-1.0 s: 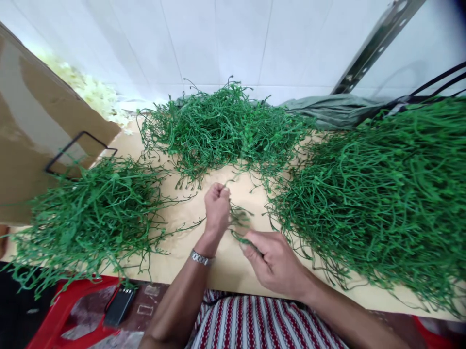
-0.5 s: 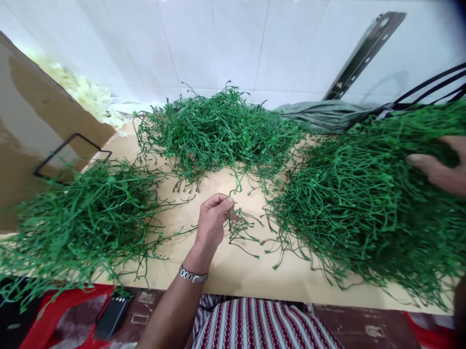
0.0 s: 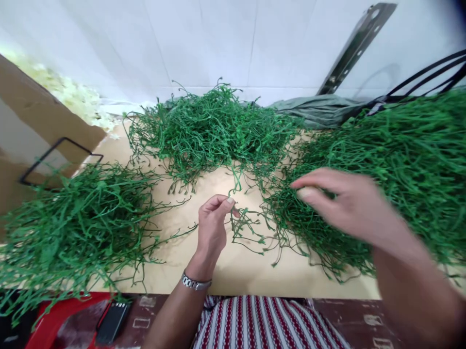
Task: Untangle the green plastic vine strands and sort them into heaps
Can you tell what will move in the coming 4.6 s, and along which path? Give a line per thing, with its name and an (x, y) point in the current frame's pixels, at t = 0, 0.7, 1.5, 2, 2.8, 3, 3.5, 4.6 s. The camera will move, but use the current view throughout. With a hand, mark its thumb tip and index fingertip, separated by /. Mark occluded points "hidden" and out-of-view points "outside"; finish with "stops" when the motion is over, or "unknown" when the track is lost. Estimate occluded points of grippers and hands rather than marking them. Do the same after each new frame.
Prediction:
green plastic vine sprig: (240, 221) (238, 220) (243, 230) (220, 215) (231, 211) (229, 214) (235, 222) (233, 229)
small bunch of green vine strands: hidden hidden hidden hidden hidden (244, 217) (252, 223) (267, 212)
left hand: (235, 200)/(235, 205) (238, 201)/(232, 206) (238, 200)/(230, 207) (219, 184)/(210, 197) (232, 195)/(229, 203) (225, 195)/(221, 195) (221, 202)/(216, 198) (230, 221)/(229, 228)
right hand: (288, 200)/(279, 197) (241, 217)/(243, 224) (244, 222)/(244, 235) (250, 236)/(248, 247) (234, 223)/(237, 219) (235, 221)/(238, 224) (246, 223)/(246, 226) (248, 221)/(247, 208)

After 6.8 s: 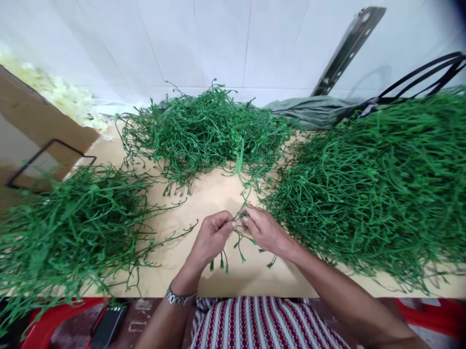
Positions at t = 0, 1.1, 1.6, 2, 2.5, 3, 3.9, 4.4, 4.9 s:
green plastic vine sprig: (236, 229) (229, 230) (216, 224) (220, 216) (229, 226) (231, 226) hidden hidden hidden
small bunch of green vine strands: (245, 215) (239, 229) (229, 253) (260, 209) (240, 235) (235, 223) hidden hidden hidden
left hand: (237, 223)/(232, 233) (233, 217)/(229, 221) (222, 203)/(217, 212) (222, 207)/(221, 213) (229, 208)/(231, 212) (225, 205)/(223, 212) (86, 196)/(114, 175) (208, 206)/(215, 206) (223, 206)/(227, 206)
right hand: (243, 218)/(241, 223) (230, 231)/(237, 239) (233, 243)/(236, 252) (253, 209)/(248, 213) (228, 214)/(227, 230) (225, 225)/(227, 233) unknown

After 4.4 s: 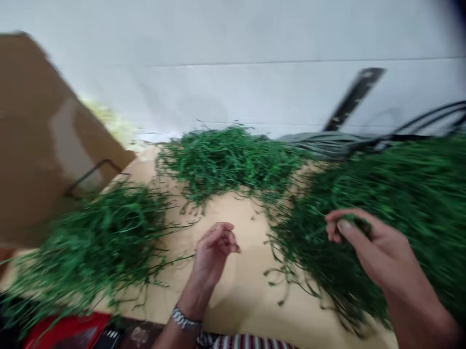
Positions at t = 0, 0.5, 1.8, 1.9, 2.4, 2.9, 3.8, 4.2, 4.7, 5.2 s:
green plastic vine sprig: hidden hidden hidden (238, 218) (237, 230) (235, 241) (218, 289) (226, 277) (215, 293) (215, 293)
tangled green vine strands: hidden hidden hidden hidden hidden hidden (242, 234) (242, 234) (248, 226) (217, 224)
left hand: (224, 228)/(231, 228) (237, 230)/(241, 230) (225, 225)/(229, 226) (227, 224)/(230, 225) (242, 206)/(242, 206) (237, 221)/(237, 231) (214, 274)/(209, 294) (222, 263)/(223, 264) (247, 216)/(249, 220) (206, 228)/(205, 236)

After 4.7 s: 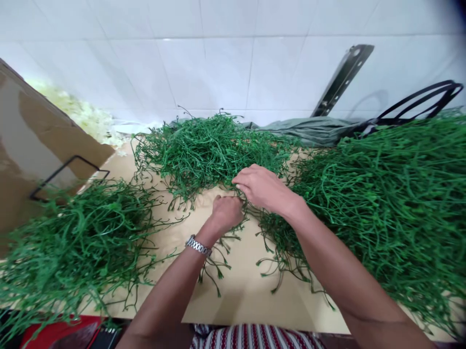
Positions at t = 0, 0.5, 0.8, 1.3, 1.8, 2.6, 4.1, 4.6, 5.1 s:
tangled green vine strands: (237, 218) (203, 220) (222, 233) (248, 244) (257, 258) (237, 224) (235, 244) (256, 241) (258, 238)
left hand: (236, 208)/(237, 211) (192, 225)/(191, 233) (205, 236)/(206, 246) (226, 239)/(230, 239) (242, 243)/(247, 248) (228, 222)/(225, 229) (236, 234)/(241, 240) (252, 231)/(253, 232) (252, 235)/(255, 238)
right hand: (241, 185)/(236, 185) (267, 182)/(249, 175) (251, 205)/(235, 190) (259, 225)/(260, 234) (251, 231)/(251, 240) (264, 235)/(256, 224) (315, 255)/(306, 260) (252, 268)/(246, 208) (248, 245)/(249, 250)

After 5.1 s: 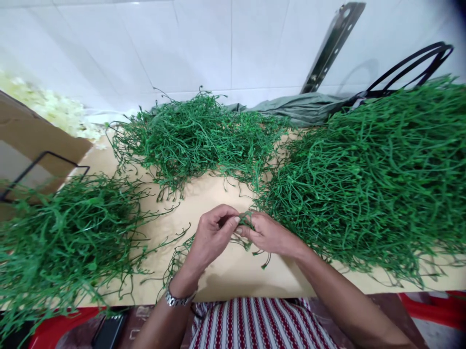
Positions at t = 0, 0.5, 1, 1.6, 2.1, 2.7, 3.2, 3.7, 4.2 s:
tangled green vine strands: (245, 221) (235, 227) (235, 218) (234, 218) (226, 212) (224, 209) (216, 209) (232, 211) (243, 215)
left hand: (238, 219)/(241, 221) (237, 207)/(231, 214) (236, 200)/(233, 205) (231, 217)/(227, 224) (227, 214)/(225, 215) (222, 207)/(221, 211) (215, 202)/(211, 206) (233, 210)/(231, 209) (242, 216)/(243, 218)
right hand: (236, 229)/(238, 233) (228, 239)/(232, 252) (229, 226)/(235, 242) (228, 228)/(232, 229) (220, 205)/(226, 208) (214, 191)/(222, 190) (334, 137)/(361, 127) (363, 148)/(370, 126) (247, 217)/(254, 225)

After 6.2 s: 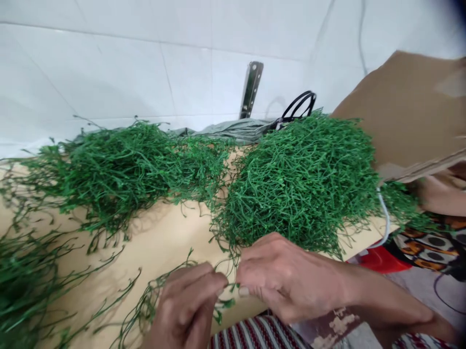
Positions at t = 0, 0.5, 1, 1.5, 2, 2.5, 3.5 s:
tangled green vine strands: (229, 289) (201, 244) (190, 235) (193, 246) (190, 252) (195, 248) (196, 256)
left hand: (214, 288)/(236, 292) (198, 243)/(203, 243) (195, 224)/(197, 222) (180, 252)/(184, 245) (175, 261)/(177, 251) (193, 262)/(191, 262) (190, 269)/(187, 271)

